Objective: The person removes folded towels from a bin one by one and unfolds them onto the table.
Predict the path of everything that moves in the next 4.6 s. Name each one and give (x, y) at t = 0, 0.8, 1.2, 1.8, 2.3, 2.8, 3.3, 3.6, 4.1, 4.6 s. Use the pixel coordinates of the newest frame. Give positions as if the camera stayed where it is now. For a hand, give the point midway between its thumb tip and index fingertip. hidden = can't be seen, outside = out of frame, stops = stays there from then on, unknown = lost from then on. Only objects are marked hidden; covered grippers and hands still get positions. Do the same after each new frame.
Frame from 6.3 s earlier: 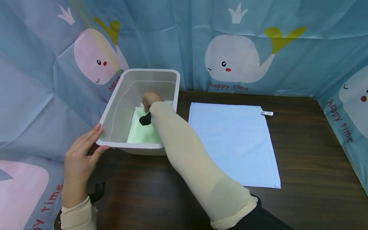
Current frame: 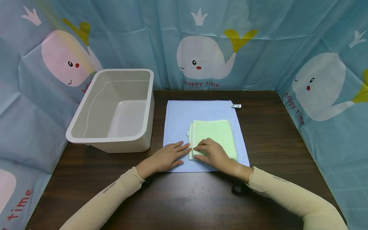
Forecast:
light green towel: (213, 139) (213, 139) (214, 140) (219, 140) (231, 140) stops
right hand: (190, 154) (192, 154) (196, 146) (239, 127) (278, 136) (277, 155) (277, 155) (264, 140) (248, 126) (255, 127)

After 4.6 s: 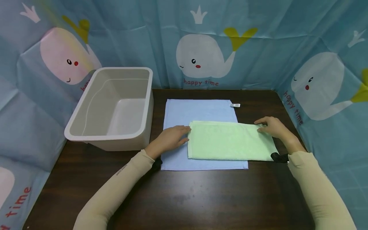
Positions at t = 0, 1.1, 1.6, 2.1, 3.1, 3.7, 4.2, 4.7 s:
left hand: (186, 136) (186, 134) (189, 134) (191, 133) (186, 132) (182, 142) unknown
right hand: (254, 127) (245, 126) (246, 128) (246, 127) (244, 119) (224, 123) (225, 118) (218, 121)

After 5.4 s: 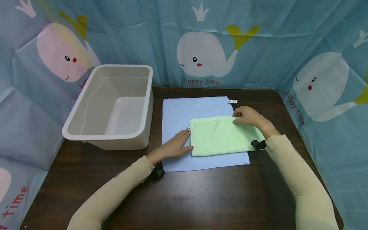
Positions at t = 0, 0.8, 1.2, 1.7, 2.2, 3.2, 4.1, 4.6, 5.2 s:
light green towel: (229, 135) (231, 135) (231, 135) (231, 135) (231, 137) (229, 139) (227, 136) (226, 129) (224, 126)
left hand: (188, 139) (189, 125) (189, 126) (189, 129) (187, 150) (187, 144) (190, 157) (191, 161) (191, 161)
right hand: (232, 120) (253, 119) (256, 120) (264, 132) (273, 155) (210, 116) (206, 113) (206, 101) (204, 94)

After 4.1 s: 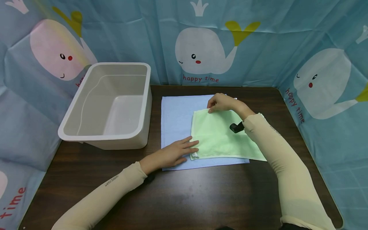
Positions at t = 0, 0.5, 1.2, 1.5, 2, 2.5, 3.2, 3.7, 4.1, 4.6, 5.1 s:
light green towel: (227, 135) (226, 128) (224, 125) (224, 125) (224, 125) (225, 122) (224, 123) (225, 123) (225, 123) (230, 126) (231, 129)
right hand: (205, 111) (205, 99) (204, 92) (233, 94) (245, 102) (249, 88) (252, 88) (262, 103) (260, 126) (276, 140) (257, 150)

